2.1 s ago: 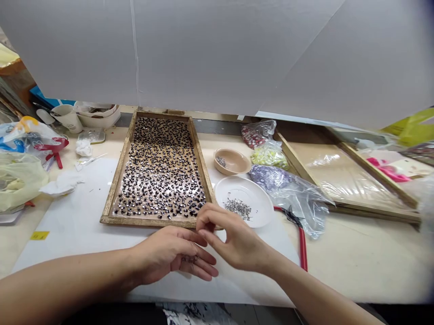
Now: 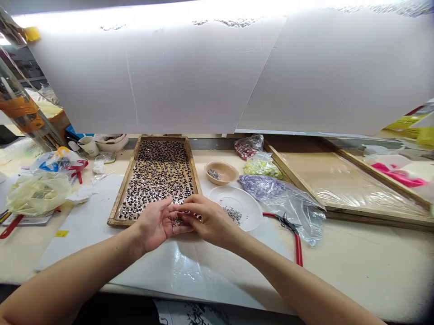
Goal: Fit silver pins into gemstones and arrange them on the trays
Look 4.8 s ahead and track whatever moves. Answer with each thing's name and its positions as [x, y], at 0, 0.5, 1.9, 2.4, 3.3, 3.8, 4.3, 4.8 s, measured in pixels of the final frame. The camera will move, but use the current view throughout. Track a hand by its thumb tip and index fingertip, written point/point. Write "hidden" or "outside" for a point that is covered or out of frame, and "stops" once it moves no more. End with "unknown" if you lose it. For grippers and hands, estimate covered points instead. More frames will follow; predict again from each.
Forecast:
handful of silver pins: [176, 221] [184, 219] [182, 224] [182, 222] [190, 241] [193, 238] [192, 239] [191, 234]
left hand: [174, 199]/[188, 206] [185, 203]/[191, 206] [194, 208]/[187, 217] [197, 230]/[192, 217] [200, 237]/[201, 232] [199, 231]/[201, 228] [198, 233]/[201, 229] [199, 224]/[204, 218]
right hand: [185, 214]/[173, 210] [187, 213]/[185, 215] [193, 215]/[191, 218] [198, 199]/[197, 203] [189, 202]/[185, 205] [188, 203]/[183, 206] [188, 203]/[184, 207] [194, 202]/[186, 204]

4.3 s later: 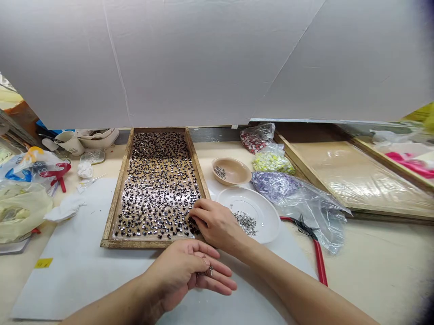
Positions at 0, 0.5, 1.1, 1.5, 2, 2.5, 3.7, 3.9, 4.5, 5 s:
handful of silver pins: [208, 272] [206, 265] [208, 268] [208, 268] [208, 269] [208, 277] [207, 266] [206, 265] [202, 262] [208, 269]
left hand: [217, 266]/[218, 255] [217, 256]/[219, 240] [227, 260]/[222, 245] [225, 256]/[223, 248] [216, 258]/[218, 253] [221, 264]/[227, 266] [212, 256]/[224, 247] [212, 260]/[230, 255] [204, 244]/[226, 249] [215, 265]/[225, 253]
right hand: [195, 214]/[190, 218] [204, 217]/[195, 219] [210, 249]/[207, 255] [209, 251]/[207, 255] [205, 214]/[202, 218] [199, 212]/[197, 215] [208, 211]/[201, 214] [213, 229]/[207, 235] [209, 249]/[201, 252] [211, 216]/[206, 221]

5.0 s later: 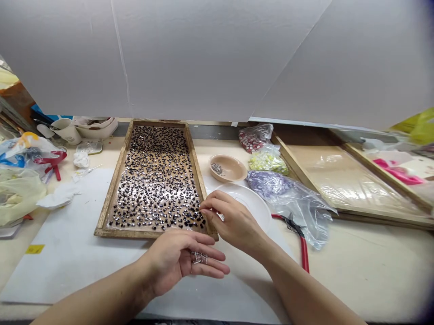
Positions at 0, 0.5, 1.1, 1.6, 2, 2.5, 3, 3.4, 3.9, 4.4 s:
left hand: [207, 254]/[216, 243] [205, 252]/[217, 247] [204, 257]/[217, 248] [198, 236]/[216, 244] [183, 213]/[214, 240] [186, 217]/[212, 239] [184, 215]/[210, 237] [199, 227]/[215, 243] [205, 268]/[213, 251] [204, 267]/[212, 250]
right hand: [206, 208]/[201, 213] [197, 205]/[193, 210] [196, 206]/[193, 210] [201, 208]/[193, 210] [200, 237]/[188, 243] [200, 237]/[194, 245] [200, 231]/[190, 234] [210, 221]/[205, 226] [204, 206]/[202, 210] [202, 205]/[201, 210]

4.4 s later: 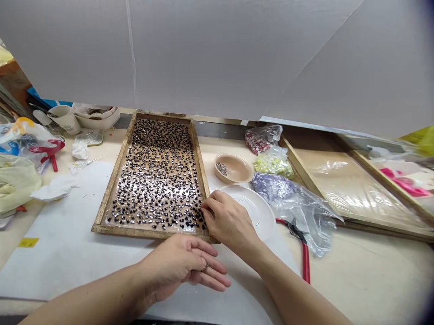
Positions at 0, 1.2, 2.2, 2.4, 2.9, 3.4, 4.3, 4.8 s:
handful of silver pins: [205, 268] [203, 260] [192, 237] [193, 244] [197, 259] [204, 281] [203, 281] [202, 271]
left hand: [208, 271]/[215, 254] [211, 253]/[215, 246] [188, 213]/[204, 219] [203, 227]/[211, 227] [213, 235]/[220, 252] [207, 277]/[220, 273] [206, 278]/[222, 274] [212, 265]/[221, 263]
right hand: [205, 205]/[204, 210] [208, 204]/[203, 208] [210, 228]/[200, 230] [212, 226]/[203, 230] [214, 232]/[208, 239] [193, 213]/[190, 217] [194, 212]/[191, 217] [202, 214]/[194, 217]

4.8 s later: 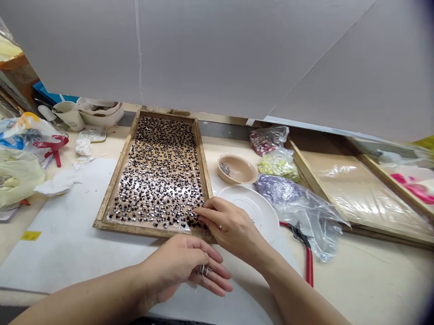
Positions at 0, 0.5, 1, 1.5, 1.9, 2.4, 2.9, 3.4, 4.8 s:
handful of silver pins: [203, 270] [204, 265] [208, 266] [207, 269] [204, 266] [202, 253] [201, 248] [205, 259] [209, 272]
left hand: [213, 265]/[223, 263] [218, 259]/[228, 260] [215, 272]/[217, 250] [216, 267]/[216, 252] [213, 249]/[218, 250] [207, 230]/[220, 231] [207, 226]/[217, 221] [229, 264]/[223, 245] [220, 259]/[222, 255]
right hand: [204, 214]/[196, 216] [214, 243]/[211, 252] [206, 212]/[202, 215] [200, 210]/[196, 215] [200, 209]/[195, 215] [210, 218]/[202, 221] [204, 231]/[200, 237] [218, 218]/[217, 223] [213, 212]/[203, 213]

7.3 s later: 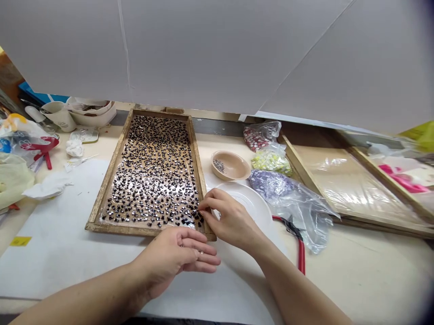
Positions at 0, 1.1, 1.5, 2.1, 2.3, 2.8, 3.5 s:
handful of silver pins: [198, 255] [198, 262] [188, 244] [184, 243] hidden hidden hidden
left hand: [207, 259]/[208, 242] [207, 253]/[209, 246] [186, 216]/[205, 228] [181, 211]/[199, 224] [204, 244]/[202, 232] [212, 272]/[207, 257] [216, 278]/[206, 263]
right hand: [205, 209]/[200, 212] [200, 208]/[193, 212] [205, 216]/[194, 217] [199, 228]/[194, 234] [206, 219]/[204, 226] [204, 206]/[203, 212] [200, 207]/[200, 213]

